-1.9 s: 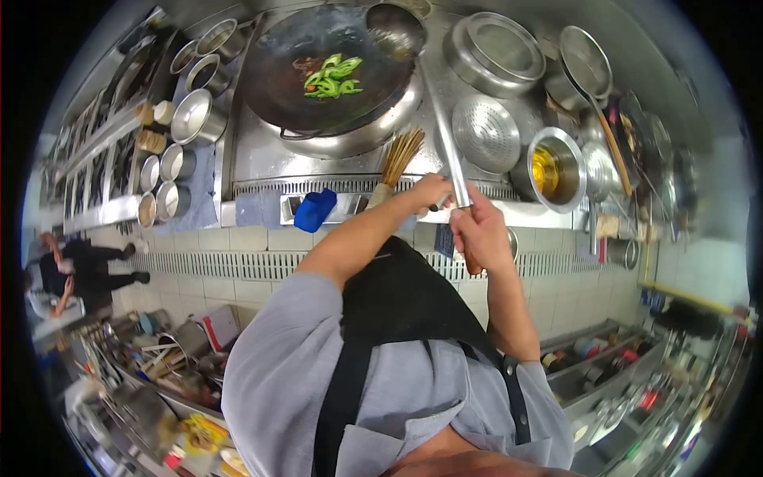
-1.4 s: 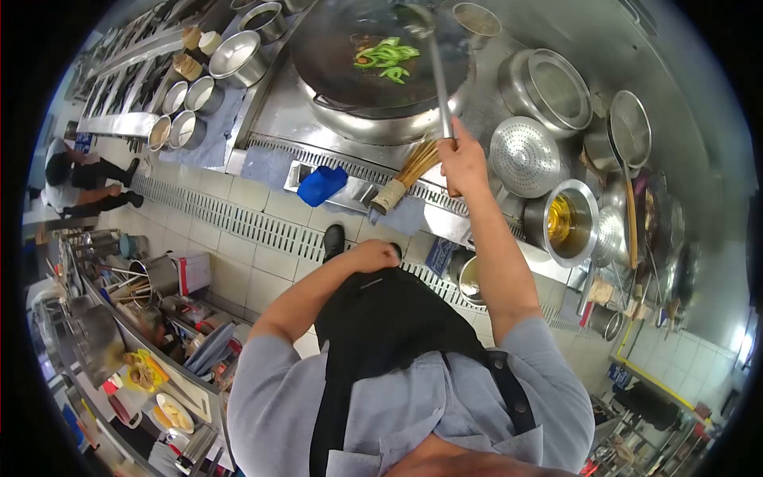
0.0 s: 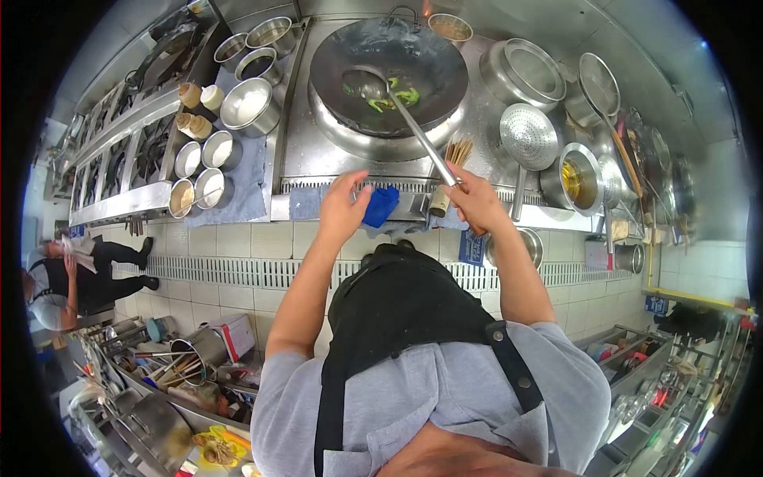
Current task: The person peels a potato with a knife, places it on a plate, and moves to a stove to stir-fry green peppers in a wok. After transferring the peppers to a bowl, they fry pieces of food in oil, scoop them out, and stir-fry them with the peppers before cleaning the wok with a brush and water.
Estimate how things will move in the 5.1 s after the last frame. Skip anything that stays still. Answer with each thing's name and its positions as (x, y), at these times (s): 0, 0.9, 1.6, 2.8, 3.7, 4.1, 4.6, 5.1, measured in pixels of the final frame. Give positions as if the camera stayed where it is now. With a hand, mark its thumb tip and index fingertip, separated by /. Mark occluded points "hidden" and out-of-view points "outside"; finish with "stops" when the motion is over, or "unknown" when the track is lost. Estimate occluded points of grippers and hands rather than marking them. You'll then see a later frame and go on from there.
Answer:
steel ladle with wooden grip: (408, 122) (421, 112) (407, 99) (425, 104) (408, 115) (415, 98) (399, 110) (397, 121)
sliced green peppers: (391, 97) (386, 83) (368, 83) (382, 83) (369, 94) (384, 82) (390, 87) (411, 99)
left hand: (368, 187)/(363, 175) (395, 134)/(395, 132) (305, 223)/(305, 217) (412, 228)/(414, 228) (398, 251)/(398, 249) (307, 277)/(308, 277) (305, 267)/(305, 265) (420, 269)/(418, 267)
right hand: (449, 192)/(447, 169) (449, 166)/(450, 145) (415, 153)/(424, 131) (456, 151)/(454, 130) (441, 178)/(439, 154) (425, 152)/(433, 134) (434, 174)/(431, 148) (499, 363)/(502, 354)

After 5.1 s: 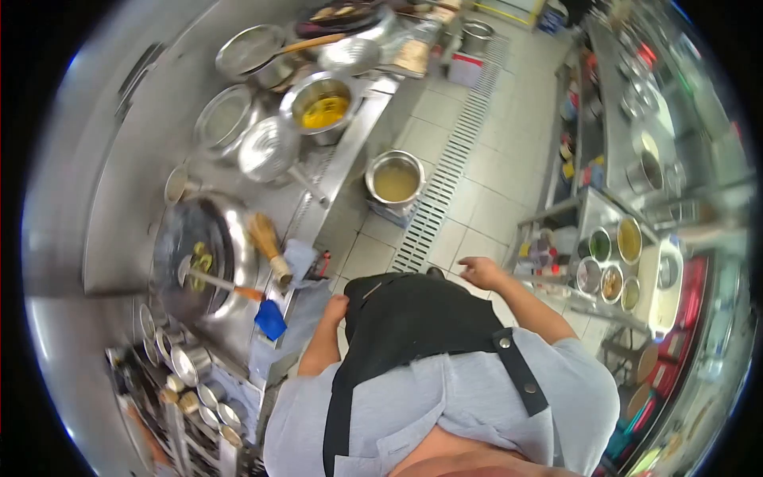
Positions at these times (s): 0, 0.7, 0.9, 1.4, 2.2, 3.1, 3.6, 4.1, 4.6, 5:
left hand: (347, 300)/(348, 300) (447, 186)/(446, 187) (430, 174)/(428, 176) (488, 100)/(482, 103) (477, 73)/(473, 79) (489, 110)/(485, 112) (445, 92)/(444, 94) (443, 58)/(444, 63) (432, 58)/(431, 59) (438, 59)/(434, 61)
right hand: (463, 275)/(460, 264) (532, 236)/(532, 246) (537, 260)/(537, 266) (597, 127)/(597, 129) (535, 37)/(531, 38) outside outside outside (457, 3)/outside (449, 6)/(445, 1)

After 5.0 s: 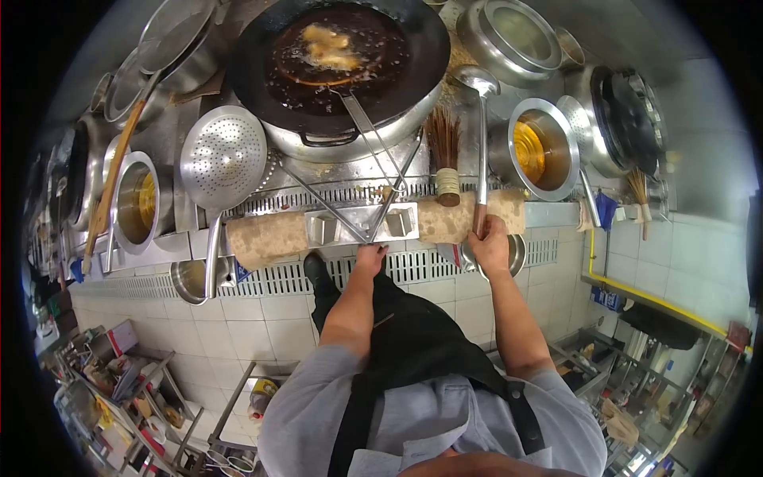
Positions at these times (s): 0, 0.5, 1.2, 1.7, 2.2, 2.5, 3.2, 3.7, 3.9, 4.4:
wire-handled mesh strainer: (327, 64) (327, 64) outside (305, 29) (274, 39) (222, 14) (177, 46) (172, 30) stops
steel ladle with wooden grip: (483, 141) (514, 119) (417, 3) (449, 28) (296, 124) (295, 121) (318, 151) (286, 120) (188, 110) (59, 211)
golden fried food pieces: (329, 49) (329, 49) outside (303, 29) (245, 52) (229, 38) (245, 94) (133, 141) (40, 214) hidden
left hand: (375, 236)/(375, 230) (395, 169)/(417, 173) (258, 159)/(279, 151) (216, 190)/(233, 186) (204, 198)/(216, 196) (159, 170)/(172, 162) (130, 136)/(145, 133) (190, 313)/(198, 312) (234, 373)/(233, 374) (219, 410)/(222, 409)
right hand: (473, 234)/(487, 218) (496, 226)/(499, 223) (394, 120)/(416, 71) (304, 230)/(372, 128) (237, 262)/(239, 226) (246, 304)/(245, 244) (326, 299)/(325, 249) (244, 311)/(234, 263) (126, 342)/(118, 299) (49, 302)/(51, 298)

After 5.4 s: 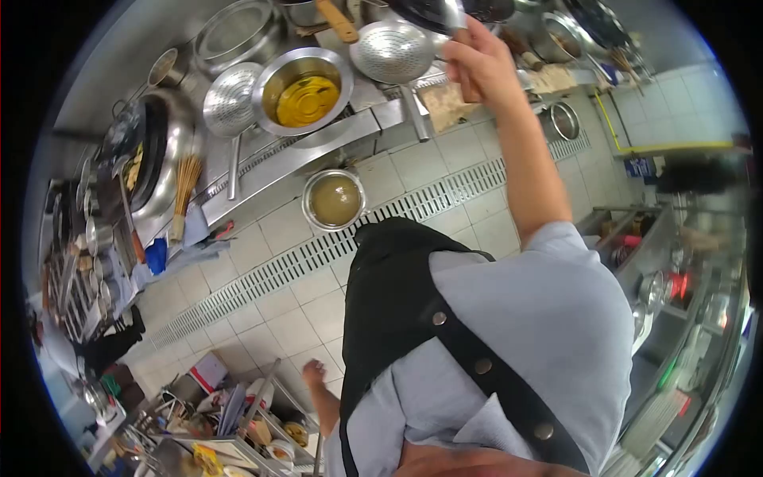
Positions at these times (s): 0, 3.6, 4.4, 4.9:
steel ladle with wooden grip: (126, 212) (119, 195) (129, 169) (131, 173)
sliced green peppers: (128, 171) (128, 171) (128, 171) (117, 185)
right hand: (443, 44)/(441, 34) (116, 234)/(120, 218) (128, 202)/(130, 183) (132, 210)/(136, 189)

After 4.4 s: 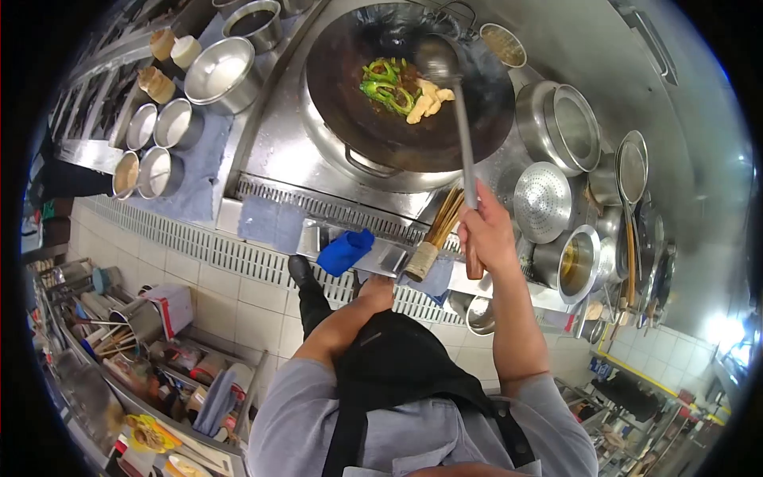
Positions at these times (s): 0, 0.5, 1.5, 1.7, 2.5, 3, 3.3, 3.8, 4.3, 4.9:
steel ladle with wooden grip: (463, 137) (469, 155) (445, 162) (483, 164) (460, 164) (452, 175) (480, 195) (479, 142) (467, 179) (469, 155)
black stir-fry wok: (410, 88) (410, 88) (410, 88) (410, 88) (401, 113) (396, 115) (406, 87) (419, 89) stops
blue cloth: (345, 252) (345, 252) (331, 256) (347, 197) (357, 239) (351, 239) (370, 175) (291, 262) (334, 268) (338, 261)
golden fried food pieces: (428, 101) (421, 106) (397, 119) (401, 124) (459, 36) (446, 59) (414, 104) (400, 95) (427, 128) (412, 121)
sliced green peppers: (385, 86) (383, 93) (376, 97) (387, 105) (436, 25) (403, 51) (382, 86) (407, 81) (408, 115) (394, 107)
left hand: (394, 294)/(392, 279) (395, 313)/(390, 306) (333, 246)/(343, 235) (327, 175)/(350, 177) (363, 225)/(364, 217) (355, 224)/(358, 216) (376, 160)/(377, 163) (284, 250)/(294, 246) (331, 260)/(341, 257) (331, 253)/(345, 248)
right hand: (465, 211)/(474, 178) (475, 242)/(482, 208) (464, 268)/(474, 228) (462, 242)/(477, 208) (471, 292)/(487, 250) (452, 291)/(468, 252) (453, 289)/(475, 252) (463, 203)/(473, 175) (487, 273)/(487, 238) (481, 253)/(480, 219)

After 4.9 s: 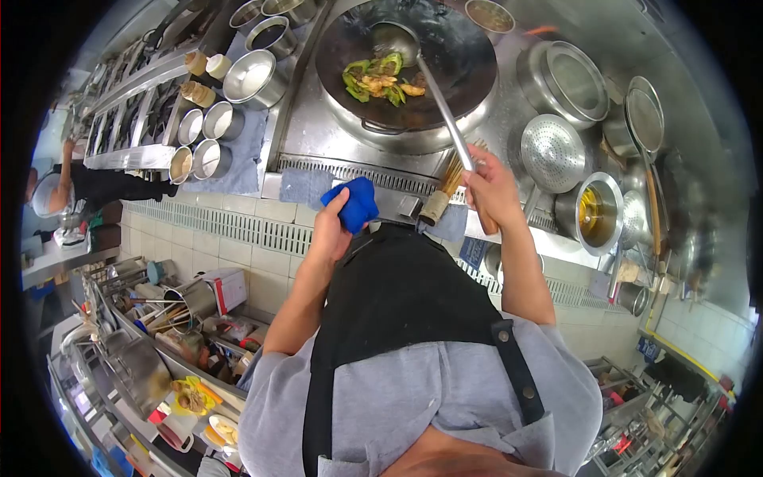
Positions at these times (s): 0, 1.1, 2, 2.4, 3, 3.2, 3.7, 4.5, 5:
steel ladle with wooden grip: (439, 101) (415, 137) (406, 117) (402, 153) (448, 147) (457, 149) (369, 129) (372, 157) (364, 159)
black stir-fry wok: (407, 66) (387, 90) (386, 93) (386, 75) (393, 69) (396, 67) (407, 83) (406, 71) (400, 94)
blue cloth: (354, 203) (362, 177) (366, 193) (367, 152) (378, 135) (383, 137) (364, 170) (345, 162) (340, 168)
golden fried food pieces: (385, 85) (363, 38) (355, 33) (369, 48) (387, 68) (394, 64) (358, 76) (371, 53) (332, 84)
sliced green peppers: (370, 78) (352, 50) (339, 53) (343, 81) (377, 58) (382, 55) (377, 75) (382, 82) (332, 101)
left hand: (343, 190)/(357, 189) (361, 166)/(367, 165) (365, 179)/(371, 176) (363, 141)/(369, 147) (383, 121)/(387, 128) (387, 124)/(390, 129) (366, 160)/(368, 160) (345, 152)/(342, 143) (342, 154)/(347, 158)
right hand: (463, 178)/(462, 153) (450, 243)/(455, 207) (413, 203)/(430, 173) (436, 243)/(439, 207) (434, 212)/(460, 179) (446, 211)/(469, 185) (371, 166)/(370, 164) (359, 217)/(367, 207) (382, 218)/(371, 198)

